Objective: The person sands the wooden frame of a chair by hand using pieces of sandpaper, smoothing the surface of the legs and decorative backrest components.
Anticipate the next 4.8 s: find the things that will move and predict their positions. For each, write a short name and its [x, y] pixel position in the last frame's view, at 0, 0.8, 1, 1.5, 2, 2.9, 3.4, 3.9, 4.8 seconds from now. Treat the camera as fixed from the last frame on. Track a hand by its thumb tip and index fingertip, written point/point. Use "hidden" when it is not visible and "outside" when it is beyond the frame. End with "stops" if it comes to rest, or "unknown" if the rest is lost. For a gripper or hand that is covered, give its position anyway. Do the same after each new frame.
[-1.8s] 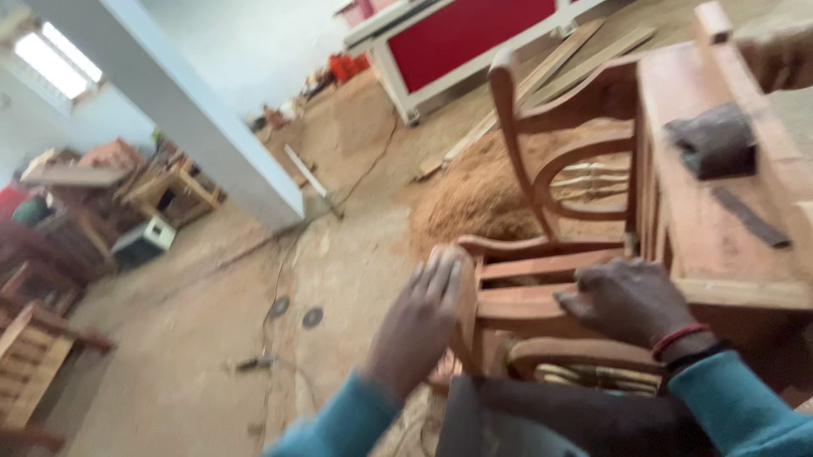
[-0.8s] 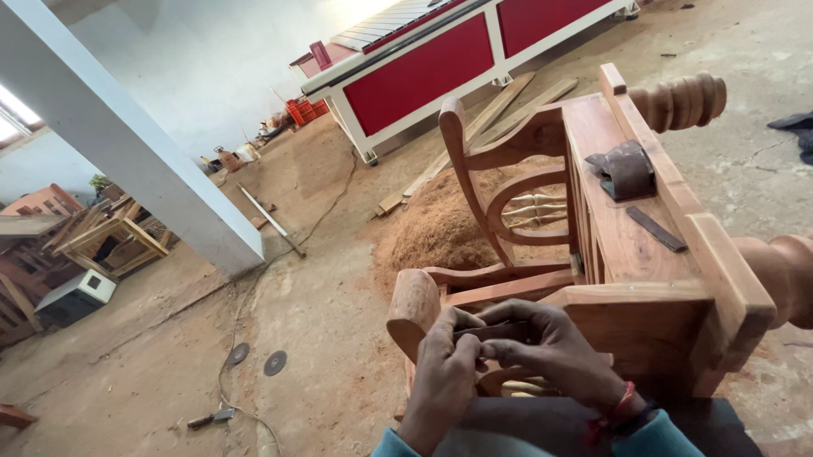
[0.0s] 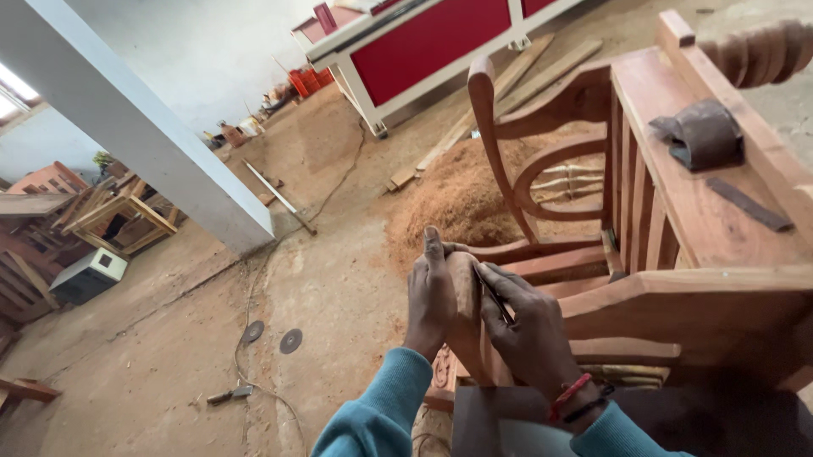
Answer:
small folded piece of sandpaper: [493, 294] [477, 300] [470, 268] [469, 315] [467, 264] [469, 294] [470, 311] [473, 269] [471, 297]
left hand: [427, 230]/[466, 256] [419, 240]/[467, 262] [418, 245]/[467, 265] [418, 236]/[468, 256] [409, 242]/[463, 258] stops
right hand: [485, 297]/[478, 261] [480, 335]/[474, 287] [482, 313]/[475, 269] [481, 342]/[472, 285] [478, 324]/[471, 271] [482, 304]/[471, 256] [489, 340]/[476, 284] [489, 313]/[476, 267] [481, 299]/[474, 259]

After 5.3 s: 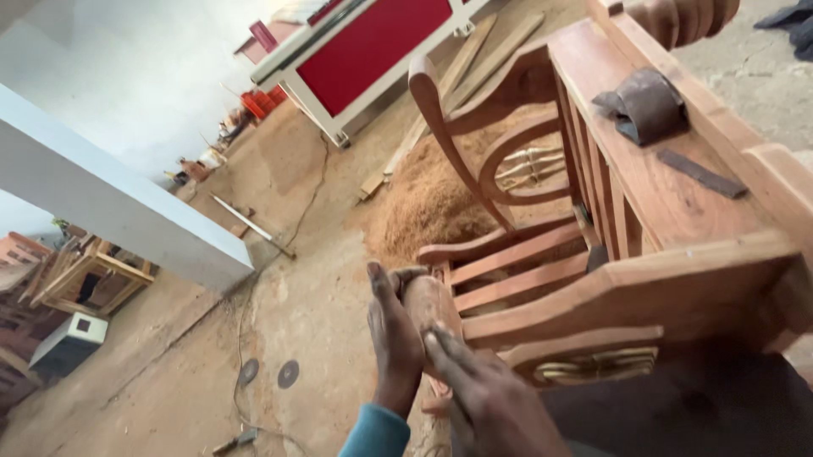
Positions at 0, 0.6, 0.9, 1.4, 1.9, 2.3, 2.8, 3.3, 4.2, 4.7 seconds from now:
small folded piece of sandpaper: [436, 336] [436, 308] [440, 305] [437, 302] [428, 323] [431, 334] [430, 331] [429, 328] [429, 326] [433, 286]
left hand: [368, 264]/[424, 274] [369, 272]/[423, 280] [369, 272]/[422, 281] [367, 263]/[423, 274] [366, 268]/[423, 275] [359, 272]/[418, 272] [357, 279]/[406, 267] [360, 268]/[405, 261] [363, 270]/[423, 276] [360, 273]/[420, 277]
right hand: [440, 383]/[428, 316] [453, 362]/[438, 312] [458, 345]/[440, 302] [455, 335]/[440, 286] [454, 362]/[431, 306] [444, 366]/[430, 305] [430, 318]/[411, 286] [446, 356]/[429, 303] [456, 373]/[429, 314] [461, 328]/[434, 282]

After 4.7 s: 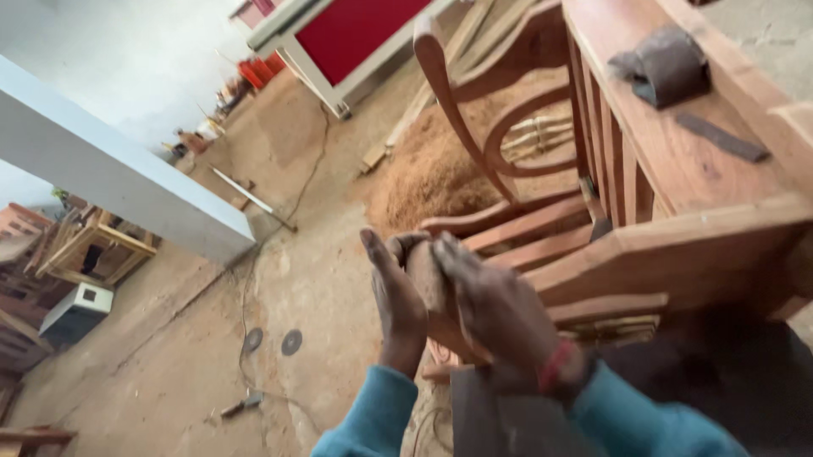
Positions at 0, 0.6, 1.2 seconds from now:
small folded piece of sandpaper: [440, 255] [433, 285] hidden
right hand: [468, 297]/[440, 252] [450, 324]/[439, 269] [456, 338]/[427, 286]

